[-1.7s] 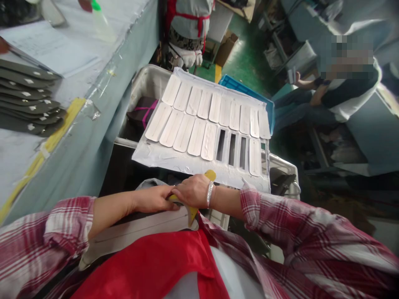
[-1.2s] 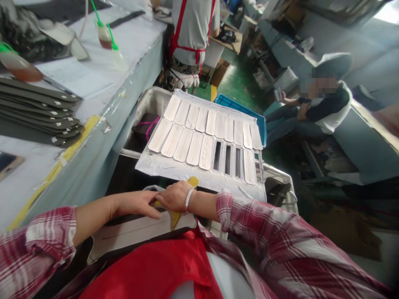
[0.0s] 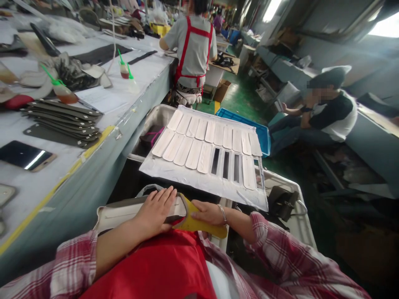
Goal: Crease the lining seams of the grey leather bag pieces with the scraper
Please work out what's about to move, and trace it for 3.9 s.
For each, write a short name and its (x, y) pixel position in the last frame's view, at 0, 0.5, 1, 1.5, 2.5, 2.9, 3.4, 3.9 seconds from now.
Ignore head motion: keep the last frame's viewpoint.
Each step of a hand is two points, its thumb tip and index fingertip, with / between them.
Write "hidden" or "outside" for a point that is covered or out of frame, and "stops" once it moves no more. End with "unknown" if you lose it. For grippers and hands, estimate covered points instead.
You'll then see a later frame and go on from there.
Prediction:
yellow scraper: (197, 221) (194, 219) (194, 219) (194, 218) (192, 218) (188, 218) (187, 217) (188, 207)
grey leather bag with pale lining: (138, 214) (136, 214) (136, 213) (138, 212) (136, 213) (134, 212) (134, 211) (136, 204)
left hand: (173, 222)/(176, 193) (175, 216)/(176, 193) (171, 211)/(176, 194) (174, 210)/(176, 192) (176, 211)/(186, 193) (178, 222)/(183, 195) (178, 224)/(181, 195) (175, 205)/(183, 192)
right hand: (191, 216)/(192, 214) (187, 213)/(186, 212) (186, 212)/(186, 212) (187, 213)/(187, 213) (187, 212)/(189, 216) (185, 212)/(189, 218) (186, 214)/(187, 220) (185, 207)/(188, 214)

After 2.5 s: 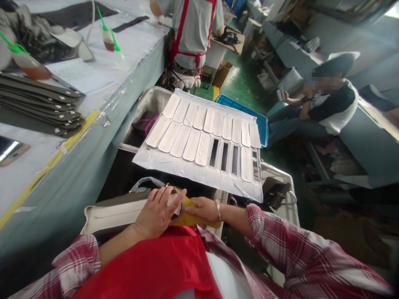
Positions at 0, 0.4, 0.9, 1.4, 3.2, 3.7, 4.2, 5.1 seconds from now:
yellow scraper: (191, 216) (187, 216) (185, 215) (187, 205) (193, 174) (193, 171) (186, 175) (139, 189)
grey leather bag with pale lining: (130, 214) (127, 213) (128, 212) (130, 204) (126, 215) (124, 215) (125, 214) (129, 217)
left hand: (174, 209)/(185, 192) (176, 221)/(182, 194) (176, 223)/(180, 193) (173, 203)/(182, 190) (176, 220)/(177, 194) (176, 221)/(175, 194) (177, 221)/(176, 194) (70, 218)/(91, 201)
right hand: (186, 210)/(188, 214) (184, 210)/(188, 215) (185, 212)/(186, 217) (184, 205)/(186, 211) (182, 173)/(181, 177) (179, 171)/(179, 174) (171, 174)/(171, 177) (139, 192)/(136, 183)

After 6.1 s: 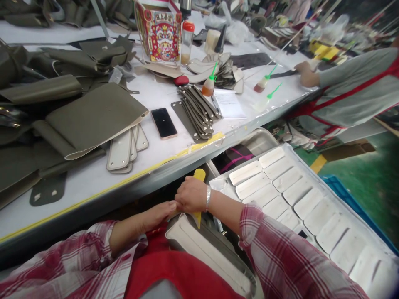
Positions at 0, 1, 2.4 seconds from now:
yellow scraper: (197, 198) (199, 201) (196, 224)
grey leather bag with pale lining: (209, 254) (212, 255) (205, 262)
left hand: (176, 204)/(181, 211) (179, 206)/(186, 221) (184, 203)/(178, 222)
right hand: (173, 203)/(182, 202) (178, 209)/(184, 209) (183, 208)/(188, 215)

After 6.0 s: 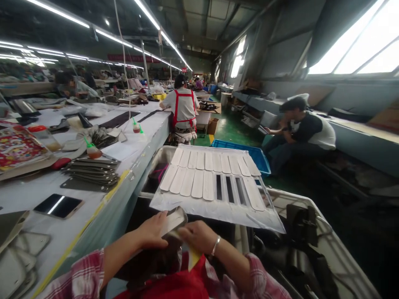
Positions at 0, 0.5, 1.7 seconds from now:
yellow scraper: (193, 252) (198, 223) (198, 205)
grey leather bag with pale lining: (161, 243) (155, 239) (163, 233)
left hand: (165, 244)/(167, 212) (182, 221)/(188, 210) (181, 206)/(186, 216)
right hand: (180, 230)/(186, 240) (197, 206)/(199, 215) (181, 202)/(188, 208)

